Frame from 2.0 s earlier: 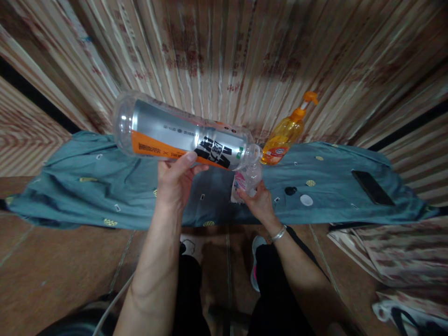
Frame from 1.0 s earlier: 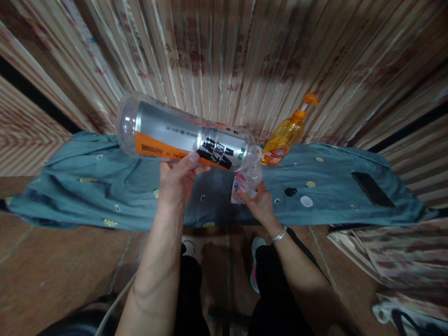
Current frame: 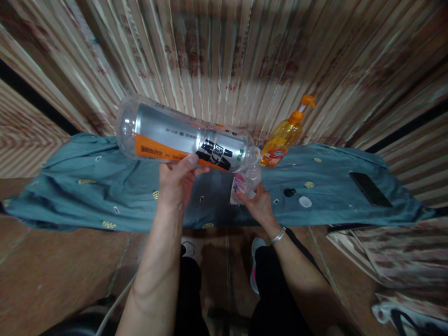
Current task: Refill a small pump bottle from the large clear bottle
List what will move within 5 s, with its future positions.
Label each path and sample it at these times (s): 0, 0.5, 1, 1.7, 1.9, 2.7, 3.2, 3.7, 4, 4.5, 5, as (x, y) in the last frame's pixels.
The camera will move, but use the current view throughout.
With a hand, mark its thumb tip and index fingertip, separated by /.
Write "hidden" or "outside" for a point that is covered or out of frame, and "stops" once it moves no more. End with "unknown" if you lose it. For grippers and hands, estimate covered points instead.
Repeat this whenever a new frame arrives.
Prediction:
left hand: (200, 154)/(188, 153) (200, 155)/(188, 153) (199, 154)/(187, 156) (199, 154)/(186, 151) (199, 155)/(186, 152) (197, 154)/(186, 155) (195, 156)/(187, 156) (203, 160)/(190, 147) (205, 159)/(189, 144) (206, 159)/(190, 154) (206, 159)/(190, 153)

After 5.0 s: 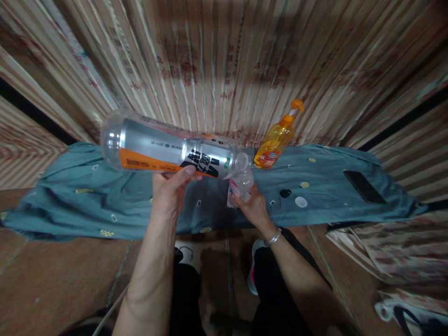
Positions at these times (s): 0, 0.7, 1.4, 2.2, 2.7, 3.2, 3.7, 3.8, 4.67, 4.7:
left hand: (197, 166)/(182, 161) (198, 163)/(183, 155) (194, 160)/(181, 161) (201, 165)/(190, 164) stops

